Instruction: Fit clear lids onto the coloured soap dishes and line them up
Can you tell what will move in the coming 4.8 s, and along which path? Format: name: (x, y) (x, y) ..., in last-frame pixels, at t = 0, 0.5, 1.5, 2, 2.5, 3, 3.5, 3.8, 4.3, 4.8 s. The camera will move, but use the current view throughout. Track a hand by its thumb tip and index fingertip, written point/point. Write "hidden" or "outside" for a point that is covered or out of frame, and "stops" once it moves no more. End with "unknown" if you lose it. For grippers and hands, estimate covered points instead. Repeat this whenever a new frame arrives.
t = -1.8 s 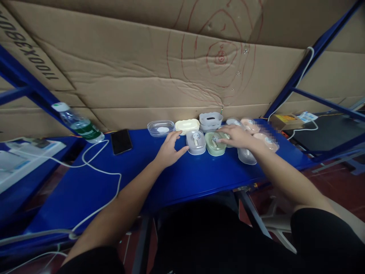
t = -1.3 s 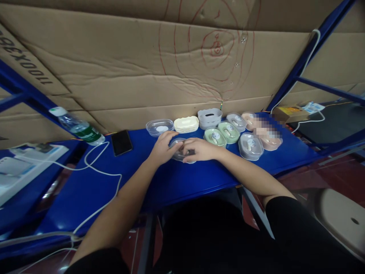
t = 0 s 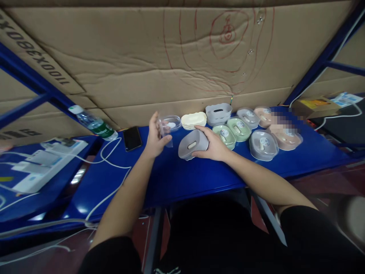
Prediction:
clear soap dish lid: (165, 131) (158, 117) (167, 120) stops
grey soap dish base: (193, 145) (190, 151) (188, 152) (189, 151) (188, 151) (188, 151) (198, 136) (193, 127) (147, 113) (167, 116)
cream soap dish insert: hidden hidden hidden hidden hidden hidden hidden hidden (183, 99) (188, 118)
left hand: (173, 137)/(161, 113) (171, 120)/(147, 106) (168, 127)/(159, 122) (170, 129)/(157, 115) (170, 131)/(155, 117) (172, 132)/(155, 117) (192, 153)/(185, 113) (195, 147)/(189, 118) (168, 127)/(147, 110) (184, 128)/(158, 112)
right hand: (190, 157)/(191, 126) (190, 167)/(184, 135) (190, 169)/(183, 138) (190, 168)/(184, 137) (190, 168)/(184, 136) (189, 167)/(184, 135) (190, 153)/(210, 111) (191, 147)/(196, 123) (196, 111)/(193, 114) (172, 124)/(172, 117)

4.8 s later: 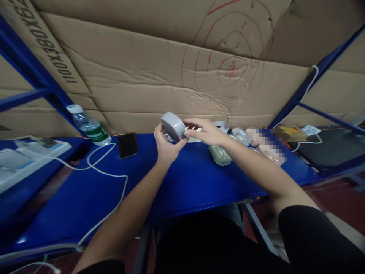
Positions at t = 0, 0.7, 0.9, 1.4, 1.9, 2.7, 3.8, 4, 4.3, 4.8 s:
grey soap dish base: (173, 127) (218, 124) (220, 124) (220, 124) (220, 124) (220, 124) (220, 124) (220, 124) (220, 124) (222, 121)
clear soap dish lid: (260, 157) (260, 157) (260, 157) (255, 166) (220, 168) (222, 137) (169, 133) stops
grey soap dish base: (257, 163) (257, 163) (257, 163) (254, 172) (219, 174) (189, 152) (189, 177) stops
left hand: (187, 140)/(164, 123) (201, 148)/(193, 134) (202, 147)/(193, 131) (214, 156)/(208, 138) (203, 180)/(203, 144) (191, 153)/(185, 136) (200, 183)/(201, 156) stops
right hand: (181, 135)/(180, 129) (219, 127)/(215, 124) (229, 133)/(227, 123) (250, 181)/(250, 163) (220, 188)/(210, 164) (218, 143)/(214, 128) (175, 127)/(176, 123) (177, 135)/(175, 133) (175, 136)/(175, 137) (202, 133)/(200, 126)

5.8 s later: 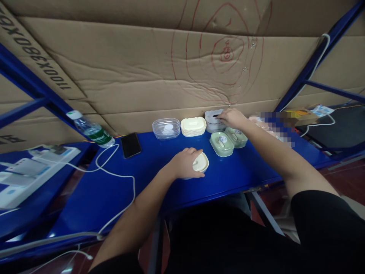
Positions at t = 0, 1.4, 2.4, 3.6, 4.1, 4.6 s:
grey soap dish base: (192, 172) (197, 142) (217, 115) stops
cream soap dish insert: (198, 161) (184, 140) (192, 144) (197, 123) stops
left hand: (202, 177)/(202, 151) (185, 148)/(174, 121) (201, 158)/(192, 136) (197, 133)/(195, 126) (199, 129)/(199, 125) (200, 129)/(201, 124)
right hand: (221, 121)/(216, 119) (195, 151)/(184, 119) (222, 118)/(223, 108) (229, 123)/(228, 121) (229, 127)/(227, 126) (218, 142)/(214, 136)

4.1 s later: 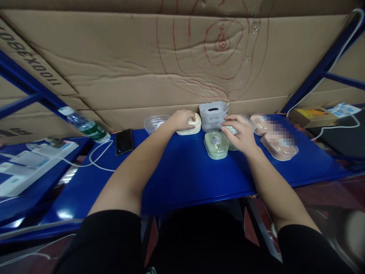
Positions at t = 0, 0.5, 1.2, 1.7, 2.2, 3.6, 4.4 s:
clear soap dish lid: (216, 142) (215, 144) (197, 154) (196, 148) (202, 139) (160, 123) (158, 124)
green soap dish base: (216, 148) (216, 150) (197, 159) (196, 159) (195, 157) (195, 157) (197, 153)
left hand: (194, 127)/(195, 123) (195, 128)/(196, 122) (194, 174)/(195, 140) (193, 163)/(190, 137) (187, 147)/(188, 144) (153, 130)/(148, 121) (194, 169)/(195, 143)
right hand: (222, 128)/(220, 127) (210, 144)/(207, 137) (202, 172)/(193, 146) (200, 165)/(195, 139) (221, 136)/(201, 140) (200, 163)/(194, 139) (201, 162)/(198, 147)

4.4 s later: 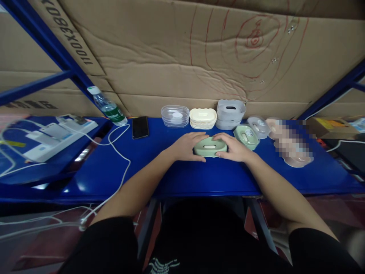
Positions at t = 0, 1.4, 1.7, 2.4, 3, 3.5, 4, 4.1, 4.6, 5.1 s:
green soap dish base: (210, 148) (210, 139) (206, 134) (173, 112) (201, 129) (193, 124) (230, 105) (236, 102) (231, 103) (233, 104)
cream soap dish insert: hidden hidden (215, 138) (203, 109) (201, 109) (203, 113) stops
right hand: (214, 156)/(212, 141) (213, 150)/(210, 126) (213, 143)/(208, 135) (206, 116)/(202, 120) (205, 117)/(203, 120) (198, 133)/(200, 131) unknown

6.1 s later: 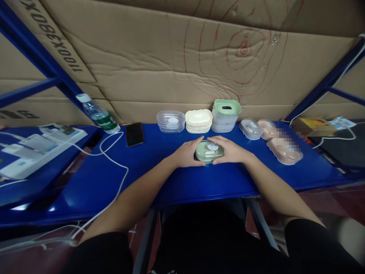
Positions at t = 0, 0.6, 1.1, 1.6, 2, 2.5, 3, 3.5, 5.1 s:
clear soap dish lid: (209, 149) (214, 137) (177, 110) (169, 117) stops
green soap dish base: (209, 155) (209, 153) (209, 153) (209, 153) (209, 153) (209, 148) (201, 142) (224, 127) (245, 114)
cream soap dish insert: hidden hidden hidden hidden hidden hidden hidden (194, 128) (198, 114)
left hand: (205, 165)/(205, 137) (202, 148)/(204, 138) (176, 126)/(172, 124) (166, 122)/(163, 117) (169, 124)/(159, 114) (189, 136)/(180, 119) (207, 153)/(194, 126) (203, 142)/(187, 110) (231, 123)/(229, 115)
right hand: (212, 165)/(205, 139) (228, 146)/(213, 137) (217, 151)/(213, 128) (210, 156)/(206, 138) (212, 164)/(205, 139) (211, 158)/(207, 139) (209, 153)/(200, 138) (232, 137)/(216, 122) (243, 128)/(233, 115)

